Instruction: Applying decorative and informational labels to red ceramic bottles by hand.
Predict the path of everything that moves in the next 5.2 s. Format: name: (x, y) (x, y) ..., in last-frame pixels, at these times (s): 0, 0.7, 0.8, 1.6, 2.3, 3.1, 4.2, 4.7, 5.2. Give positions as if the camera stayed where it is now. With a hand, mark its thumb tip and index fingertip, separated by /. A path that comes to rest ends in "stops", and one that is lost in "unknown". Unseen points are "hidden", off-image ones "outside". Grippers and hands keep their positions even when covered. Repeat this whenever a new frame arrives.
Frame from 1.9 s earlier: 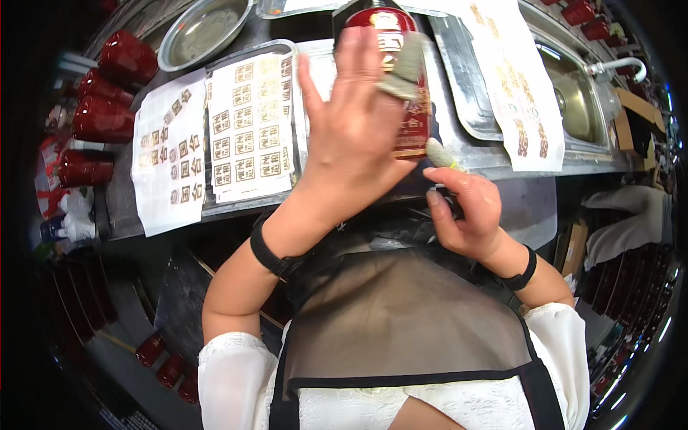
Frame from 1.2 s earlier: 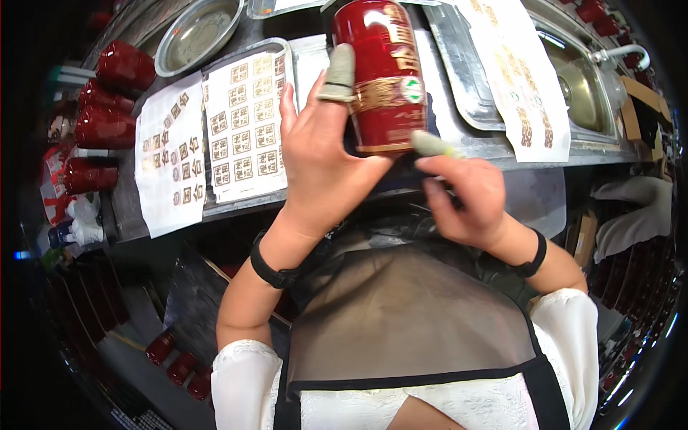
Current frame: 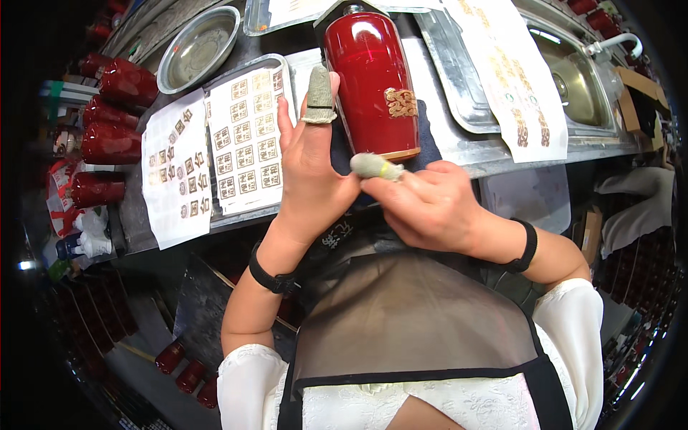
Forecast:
square gold character decal: hidden hidden hidden (278, 87) (346, 82) (374, 78) (374, 70) stops
dark flat squeegee: hidden hidden hidden (467, 162) hidden hidden (434, 122) stops
left hand: (373, 158)/(340, 76) (235, 92)/(211, 91) (236, 93)/(212, 91) (256, 85)/(250, 61) (309, 61)/(314, 56) (369, 75)/(346, 64) (363, 71)/(347, 65) stops
right hand: (399, 198)/(382, 182) (458, 168)/(456, 150) (459, 168)/(457, 151) (456, 117)/(453, 103) (385, 73)/(406, 29) (389, 70)/(399, 52) stops

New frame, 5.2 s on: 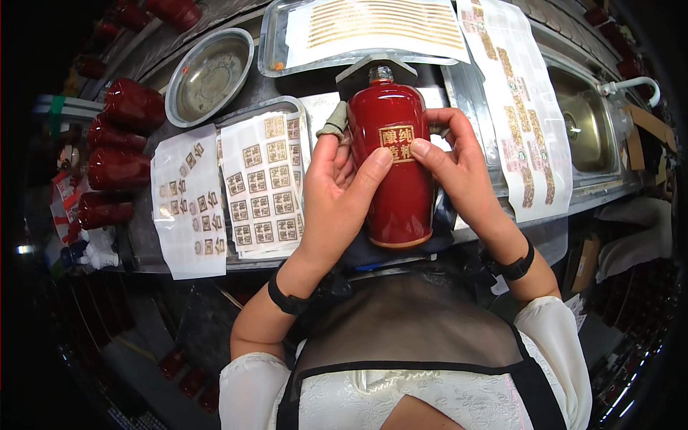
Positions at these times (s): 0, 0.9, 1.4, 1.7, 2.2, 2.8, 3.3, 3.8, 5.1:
dark flat squeegee: (445, 204) (448, 147) (443, 147) (391, 217) (453, 106) (452, 141) (472, 189) hidden (413, 136)
left hand: (386, 152)/(369, 138) (396, 161)/(373, 135) (369, 163)/(365, 126) (355, 155)/(363, 126) (357, 137)/(360, 139) (376, 129)/(363, 127) (400, 193)/(405, 155) (364, 160)/(369, 119) (348, 146)/(349, 110)
right hand: (414, 142)/(424, 117) (439, 145)/(442, 118) (433, 157)/(428, 128) (410, 206)/(409, 202) (438, 141)/(437, 119) (444, 148)/(449, 129) (453, 151)/(453, 149) (399, 186)/(395, 167) (421, 131)/(423, 105)

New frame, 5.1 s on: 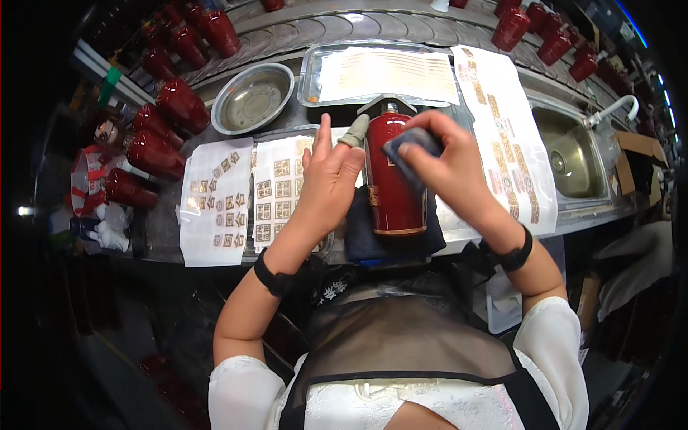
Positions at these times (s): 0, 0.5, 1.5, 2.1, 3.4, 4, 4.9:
red ceramic bottle with gold labels: (396, 172) (396, 172) (327, 270) outside outside hidden hidden
red ceramic bottle: (131, 189) (131, 189) (131, 189) (131, 189) (131, 189) (138, 188) (404, 201)
square gold character decal: (399, 152) (399, 152) (330, 274) hidden hidden hidden hidden
dark flat squeegee: (411, 150) (402, 176) hidden hidden hidden hidden hidden
left hand: (363, 156)/(365, 134) (345, 122)/(353, 127) (260, 245)/(253, 241) outside (136, 255)/(126, 251) (111, 176)/(110, 184) (415, 172)/(387, 154)
right hand: (416, 146)/(418, 129) (426, 185)/(420, 178) (386, 281)/(357, 250) (308, 245)/(273, 212) (373, 261)/(359, 220) (448, 214)/(449, 183) (415, 268)/(438, 199)

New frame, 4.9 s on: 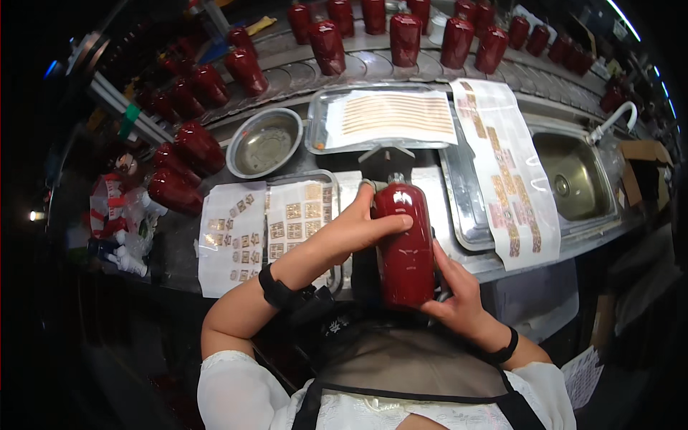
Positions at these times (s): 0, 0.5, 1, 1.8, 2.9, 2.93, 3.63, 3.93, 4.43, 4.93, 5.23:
red ceramic bottle: (404, 243) (395, 221) stops
red ceramic bottle: (185, 99) (185, 99) (185, 99) (185, 99) (198, 91) (184, 108) (153, 235) (153, 236) (150, 223) stops
red ceramic bottle: (245, 71) (245, 71) (245, 71) (245, 71) (245, 71) (245, 71) (245, 71) (355, 23) (386, 29) (385, 17) (300, 97)
dark flat squeegee: hidden hidden (477, 243) (471, 112) (416, 55) (418, 54) (396, 47) (386, 44) (414, 53) (396, 68) (370, 92)
left hand: (411, 218)/(388, 198) (405, 202)/(377, 180) (334, 131)/(310, 123) (293, 31)/(268, 34) (162, 56)/(175, 54) (139, 76)/(153, 74) (124, 218)/(125, 224) (127, 219)/(128, 228) (123, 175)/(115, 173) (277, 114)/(257, 82) (322, 125)/(282, 72)
right hand: (416, 304)/(435, 240) (414, 282)/(429, 221) (450, 235)/(446, 191) (443, 80)/(442, 74) (396, 35)/(421, 26) (399, 34)/(424, 26) (389, 23)/(408, 10) (361, 27)/(387, 14) (393, 34)/(419, 26) (422, 17)/(425, 25) (290, 68)/(297, 71)

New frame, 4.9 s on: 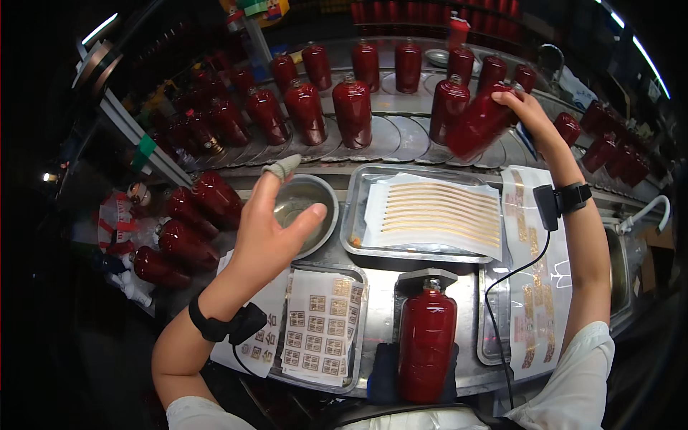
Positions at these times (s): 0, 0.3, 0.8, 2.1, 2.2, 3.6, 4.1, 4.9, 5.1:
red ceramic bottle: (483, 121) (350, 218) (145, 307) stops
red ceramic bottle: (448, 110) (448, 110) (496, 120) (472, 226) (442, 246) (171, 297) stops
dark flat squeegee: (464, 163) (441, 232) hidden hidden hidden (543, 352) (538, 373) (520, 382) (520, 384)
left hand: (314, 209)/(293, 157) (371, 257)/(327, 165) (151, 300)/(119, 295) (220, 336)/(159, 279) (263, 361)/(173, 284) (243, 277)/(224, 252) (245, 243)/(241, 229) stops
right hand: (497, 93)/(495, 99) (342, 202)/(346, 164) (491, 97)/(505, 99) (545, 183)/(541, 105) (511, 206)/(516, 112) (540, 320)/(535, 292) (540, 345)/(535, 327) (517, 347)/(512, 333) (514, 348)/(509, 333)

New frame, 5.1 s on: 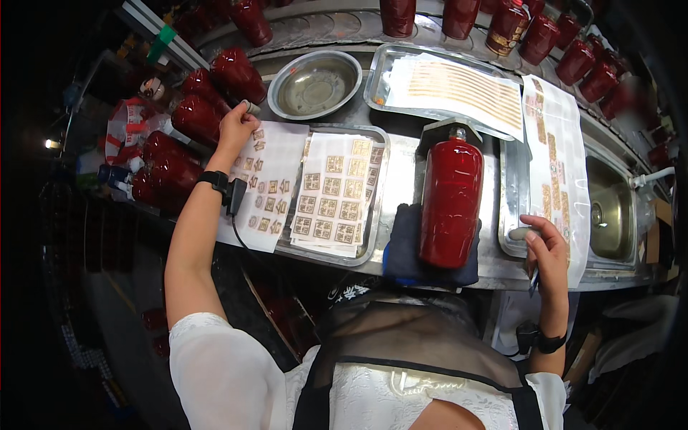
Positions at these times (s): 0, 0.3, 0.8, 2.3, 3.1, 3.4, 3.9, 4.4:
long gold logo decal: (256, 133) (251, 113) (312, 102) (454, 193) stops
dark flat squeegee: (534, 277) (534, 276) (519, 277) (492, 261) (485, 236) (481, 220) stops
left hand: (257, 122)/(257, 113) (248, 108)/(249, 98) (296, 84)/(300, 75) (450, 167)/(462, 143) (445, 187)/(427, 149) (454, 205)/(432, 168) stops
right hand: (530, 233)/(524, 219) (528, 236)/(524, 220) (513, 240)/(511, 225) (459, 267)/(481, 212) (471, 181)/(484, 166) (463, 160)/(473, 151) (470, 159)/(474, 152) (465, 166)/(473, 154)

